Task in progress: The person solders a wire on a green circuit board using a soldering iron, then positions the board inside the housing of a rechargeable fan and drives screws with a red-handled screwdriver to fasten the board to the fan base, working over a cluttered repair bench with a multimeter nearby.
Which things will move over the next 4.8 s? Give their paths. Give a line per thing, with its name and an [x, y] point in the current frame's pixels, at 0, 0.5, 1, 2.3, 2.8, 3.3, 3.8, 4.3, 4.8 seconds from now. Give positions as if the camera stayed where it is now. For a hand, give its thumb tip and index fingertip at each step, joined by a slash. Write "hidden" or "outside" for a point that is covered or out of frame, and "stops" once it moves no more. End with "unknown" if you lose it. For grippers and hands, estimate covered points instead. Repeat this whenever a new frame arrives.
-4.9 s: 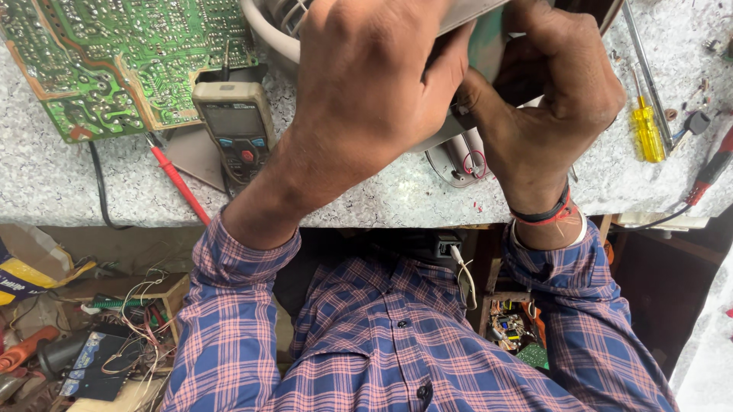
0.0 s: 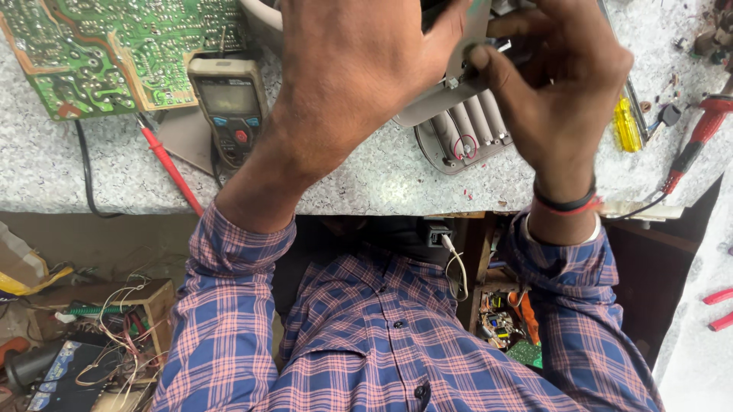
grey rechargeable fan: [412, 11] outside [414, 1] [410, 4] outside [398, 7] outside outside outside
right hand: [475, 59]/[508, 4] [494, 51]/[520, 15] [583, 17]/outside [512, 19]/[502, 13] [656, 44]/[652, 36] [591, 91]/[589, 86] [557, 72]/[557, 68] [539, 70]/[548, 68] [582, 58]/[586, 56]

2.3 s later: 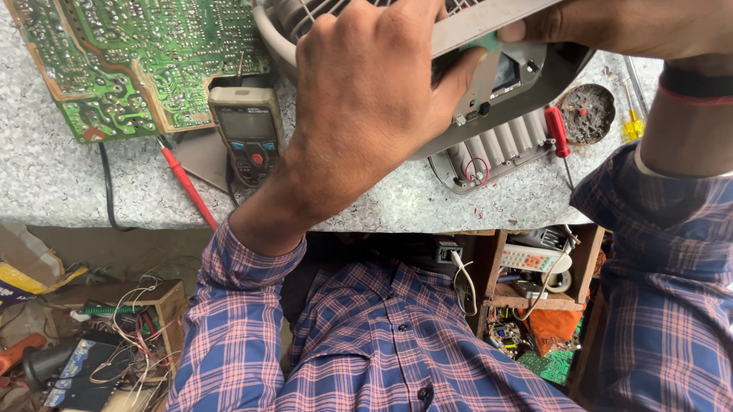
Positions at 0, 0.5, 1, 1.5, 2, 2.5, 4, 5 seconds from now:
grey rechargeable fan: [424, 23] [421, 18] [413, 33] [406, 22] [415, 24] [421, 22] [434, 15] [426, 13]
left hand: [481, 51]/[440, 16] [456, 54]/[409, 28] [451, 48]/outside [424, 55]/[382, 41] [433, 57]/[394, 38] [465, 48]/[423, 5] [485, 53]/[438, 15] [475, 49]/[421, 23]
right hand: [525, 37]/[515, 29] [673, 62]/[668, 54] [604, 107]/[602, 103] [570, 87]/[570, 84] [551, 84]/[560, 82] [596, 77]/[600, 77] [492, 53]/[518, 50] [484, 47]/[516, 41]

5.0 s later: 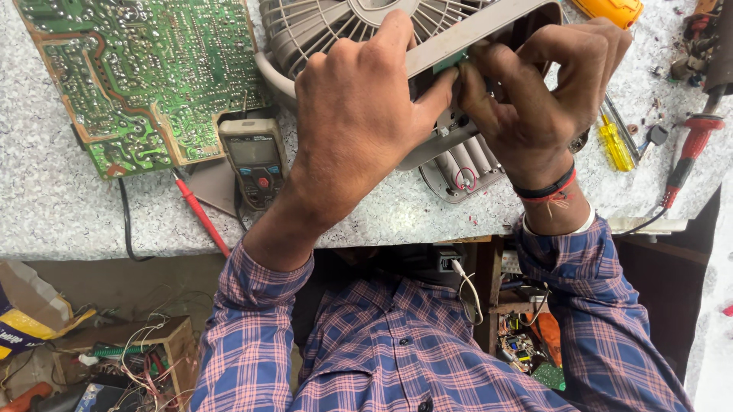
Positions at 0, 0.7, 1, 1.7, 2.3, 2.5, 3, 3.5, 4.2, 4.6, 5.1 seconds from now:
grey rechargeable fan: [407, 46] [380, 40] [376, 39] [398, 40] [401, 35] [404, 35] [404, 38] [403, 38] [403, 37] stops
red-handled screwdriver: [537, 149] [537, 149] [521, 126] [522, 120] [675, 31] [586, 114] [555, 107] [541, 109] [554, 101] [558, 97] [561, 93]
left hand: [453, 72]/[403, 54] [410, 75]/[364, 61] [400, 71]/[367, 56] [436, 61]/[392, 37] [446, 64]/[399, 41] [450, 65]/[403, 43] [449, 72]/[401, 50] [448, 68]/[401, 50] [450, 64]/[405, 45] stops
right hand: [462, 71]/[489, 63] [577, 138]/[583, 132] [511, 135]/[520, 129] [517, 125]/[533, 120] [667, 40]/outside [570, 113]/[703, 131] [537, 113]/[639, 124] [529, 109]/[607, 133] [514, 84]/[634, 83] [513, 78]/[628, 64] [507, 75]/[645, 40]

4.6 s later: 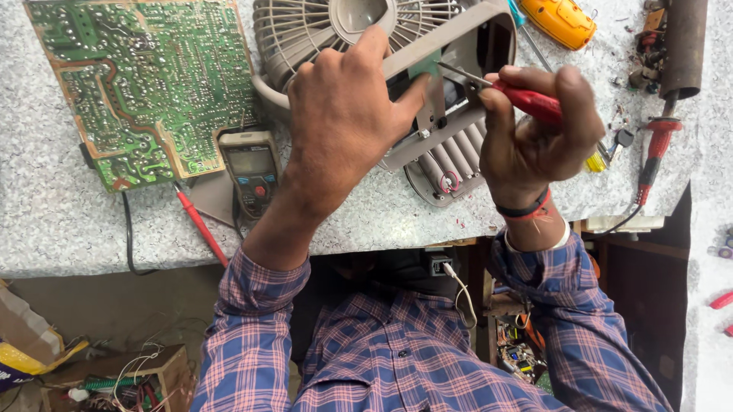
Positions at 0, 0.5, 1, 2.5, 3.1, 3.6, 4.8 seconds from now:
red-handled screwdriver: [518, 96] [515, 89] [508, 94] [501, 96] [503, 93] [502, 87] [504, 79]
right hand: [487, 90]/[580, 70] [480, 87]/[588, 47] [469, 91]/[588, 42] [455, 87]/[566, 34] [469, 77]/[589, 12] [467, 83]/[580, 18] [473, 77]/[586, 19]

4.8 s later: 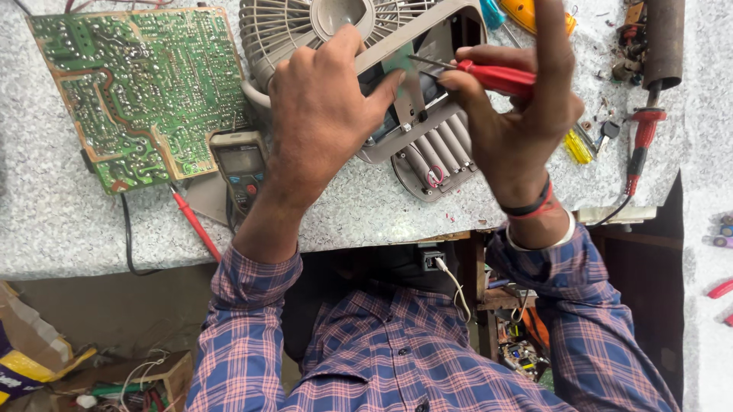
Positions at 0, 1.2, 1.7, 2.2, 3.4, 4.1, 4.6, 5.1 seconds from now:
grey rechargeable fan: [364, 53] [343, 42] [333, 41] [353, 36] [375, 54] stops
red-handled screwdriver: [483, 74] [460, 103] [489, 99] [405, 109] [448, 107] [442, 115] [445, 109] [444, 106]
left hand: [403, 74]/[363, 64] [336, 79]/[317, 74] [321, 74]/[303, 71] [341, 69]/[336, 52] [389, 61]/[404, 42] stops
right hand: [454, 73]/[554, 12] [458, 103]/[472, 108] [464, 101]/[473, 94] [368, 105]/[384, 89] [425, 87]/[433, 72] [408, 92]/[424, 72] [420, 91]/[431, 72] [415, 83]/[432, 74]

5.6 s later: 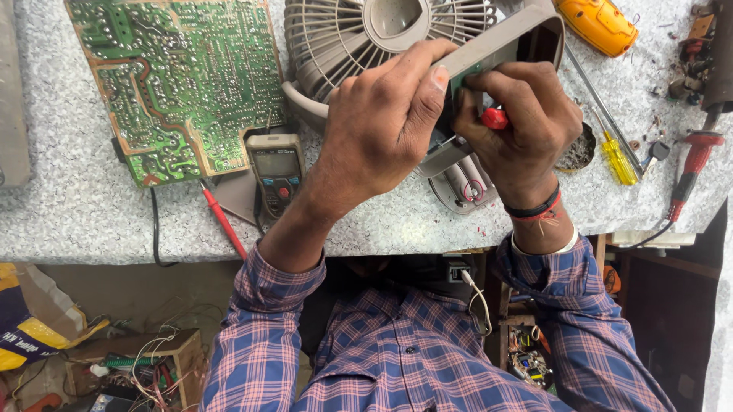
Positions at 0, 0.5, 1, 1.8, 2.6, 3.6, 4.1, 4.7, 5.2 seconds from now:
grey rechargeable fan: [424, 55] [423, 58] [425, 59] [418, 52] [413, 42] [416, 43] [416, 36] [419, 47] [421, 49]
red-handled screwdriver: [494, 118] [534, 149] [464, 152] [536, 121] [544, 123] [522, 166] [534, 157] [508, 114] [501, 120]
left hand: [442, 68]/[456, 48] [440, 68]/[450, 54] [439, 65]/[446, 54] [439, 70]/[443, 36] [483, 125]/[477, 111] [481, 123]/[461, 109] [489, 120]/[469, 110] [427, 43]/[422, 11] [431, 50]/[434, 21]
right hand: [469, 101]/[481, 82] [492, 140]/[491, 123] [466, 149]/[454, 137] [502, 121]/[508, 109] [483, 115]/[526, 103] [468, 124]/[484, 116] [485, 113]/[498, 113] [478, 83]/[486, 82] [468, 91]/[483, 82]

